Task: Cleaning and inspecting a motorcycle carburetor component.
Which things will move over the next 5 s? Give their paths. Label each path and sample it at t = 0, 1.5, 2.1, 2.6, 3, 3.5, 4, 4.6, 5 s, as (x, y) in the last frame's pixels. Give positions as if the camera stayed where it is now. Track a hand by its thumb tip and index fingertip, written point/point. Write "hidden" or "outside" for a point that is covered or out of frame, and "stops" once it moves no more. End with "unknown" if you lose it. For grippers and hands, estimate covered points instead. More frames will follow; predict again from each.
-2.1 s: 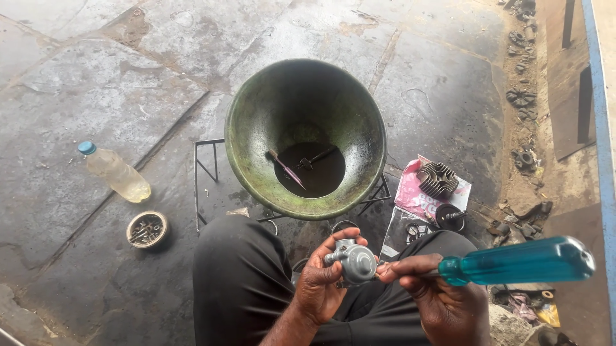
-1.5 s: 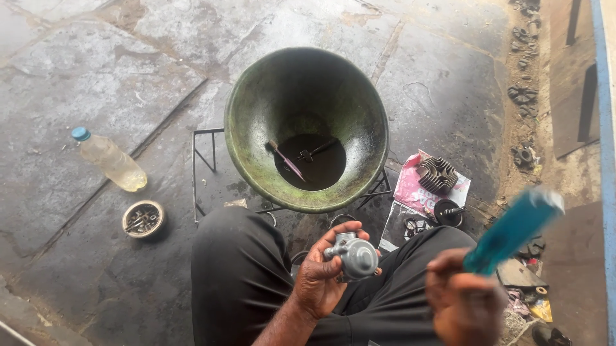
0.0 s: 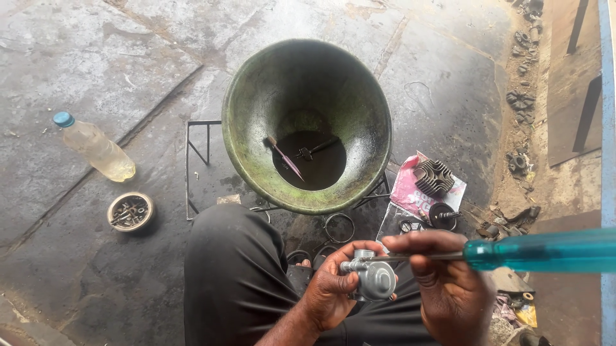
silver metal carburetor: (372, 277) (376, 277) (376, 276) (373, 273) (374, 276) (372, 267) (373, 269) (348, 250) (342, 258)
teal-handled screwdriver: (486, 255) (493, 268) (487, 262) (476, 266) (490, 275) (494, 276) (495, 278) (449, 262) (458, 279)
left hand: (356, 274)/(377, 246) (363, 279)/(378, 247) (363, 280)/(378, 248) (363, 276)/(377, 245) (363, 279)/(375, 246) (368, 281)/(370, 242) (369, 280)/(372, 244) (349, 266)/(346, 227) (340, 272)/(341, 231)
right hand: (414, 256)/(414, 240) (408, 269)/(415, 253) (413, 263)/(418, 252) (403, 264)/(409, 254) (409, 266)/(410, 260) (408, 267)/(416, 255) (411, 265)/(405, 257) (462, 281)/(432, 263) (465, 325)/(447, 308)

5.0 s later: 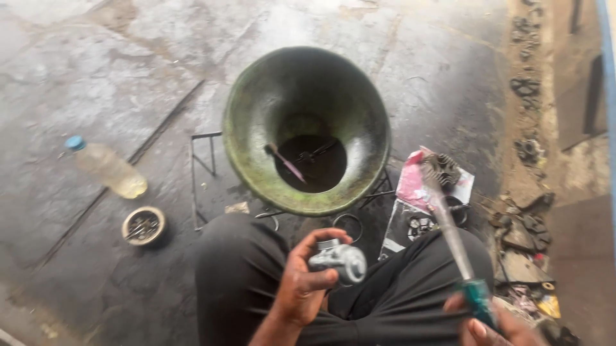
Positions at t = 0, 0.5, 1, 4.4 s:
silver metal carburetor: (339, 260) (347, 270) (348, 273) (357, 280)
teal-handled screwdriver: (466, 274) (483, 310) (485, 316) hidden
left hand: (336, 274)/(338, 234) (336, 280)/(352, 242) (339, 282)/(356, 246) (367, 310)/(369, 255)
right hand: (476, 321)/(457, 304) (515, 331)/(515, 296) (526, 344)/(519, 303) unknown

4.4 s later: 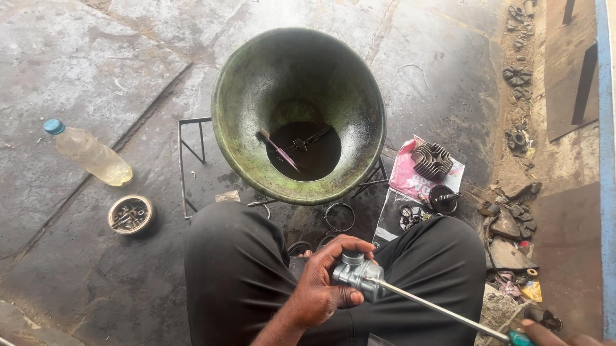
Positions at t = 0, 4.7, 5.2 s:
silver metal carburetor: (359, 275) (364, 310) (364, 313)
left hand: (369, 306)/(371, 249) (364, 281)/(373, 289) (369, 279)/(372, 292)

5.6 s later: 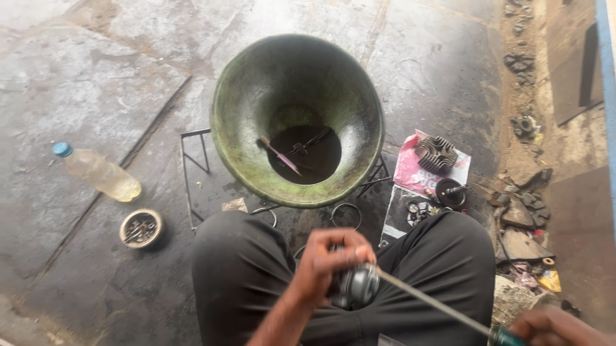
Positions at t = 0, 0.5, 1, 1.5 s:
silver metal carburetor: (354, 285) (345, 250) (346, 254) (370, 278)
teal-handled screwdriver: hidden (462, 287) (457, 298) (437, 282)
left hand: (361, 249)/(361, 259) (352, 205)/(358, 230) (360, 229)/(352, 234) (372, 257)/(378, 252)

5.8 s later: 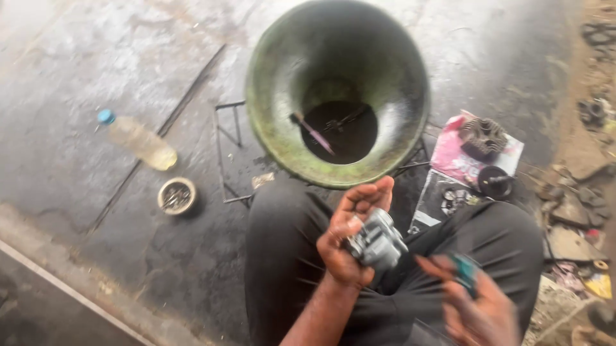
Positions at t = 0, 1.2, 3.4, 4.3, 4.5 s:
silver metal carburetor: (376, 241) (363, 205) (340, 206) (305, 215) (316, 219)
teal-handled screwdriver: (464, 272) (418, 291) (395, 305) hidden hidden
left hand: (351, 224)/(370, 192) (337, 176)/(344, 185) (316, 178)/(328, 182) (308, 201)/(315, 205) (300, 195)/(309, 199)
right hand: (450, 291)/(447, 272) (438, 307)/(446, 290) outside/(447, 342) (439, 326)/(433, 314) (464, 335)/(461, 319)

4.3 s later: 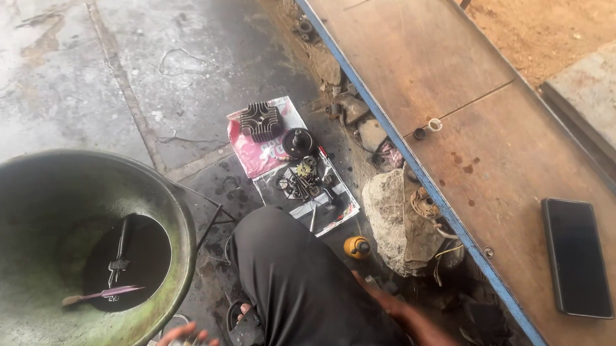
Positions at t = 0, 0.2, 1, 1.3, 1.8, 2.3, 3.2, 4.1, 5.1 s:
silver metal carburetor: (190, 342) (193, 344) outside outside outside outside outside outside outside
small black ring bushing: (420, 134) (420, 134) (343, 245) (293, 318) (250, 280) outside hidden outside hidden
small white ring: (435, 124) (435, 124) hidden hidden hidden hidden hidden hidden (447, 113)
left hand: (177, 332)/(192, 319) (170, 328)/(185, 317) outside/(221, 326) outside/(248, 326) outside/(225, 310) outside/(229, 337) outside/(235, 325) outside outside/(205, 343)
right hand: (358, 289)/(352, 278) (357, 304)/(355, 280) unknown

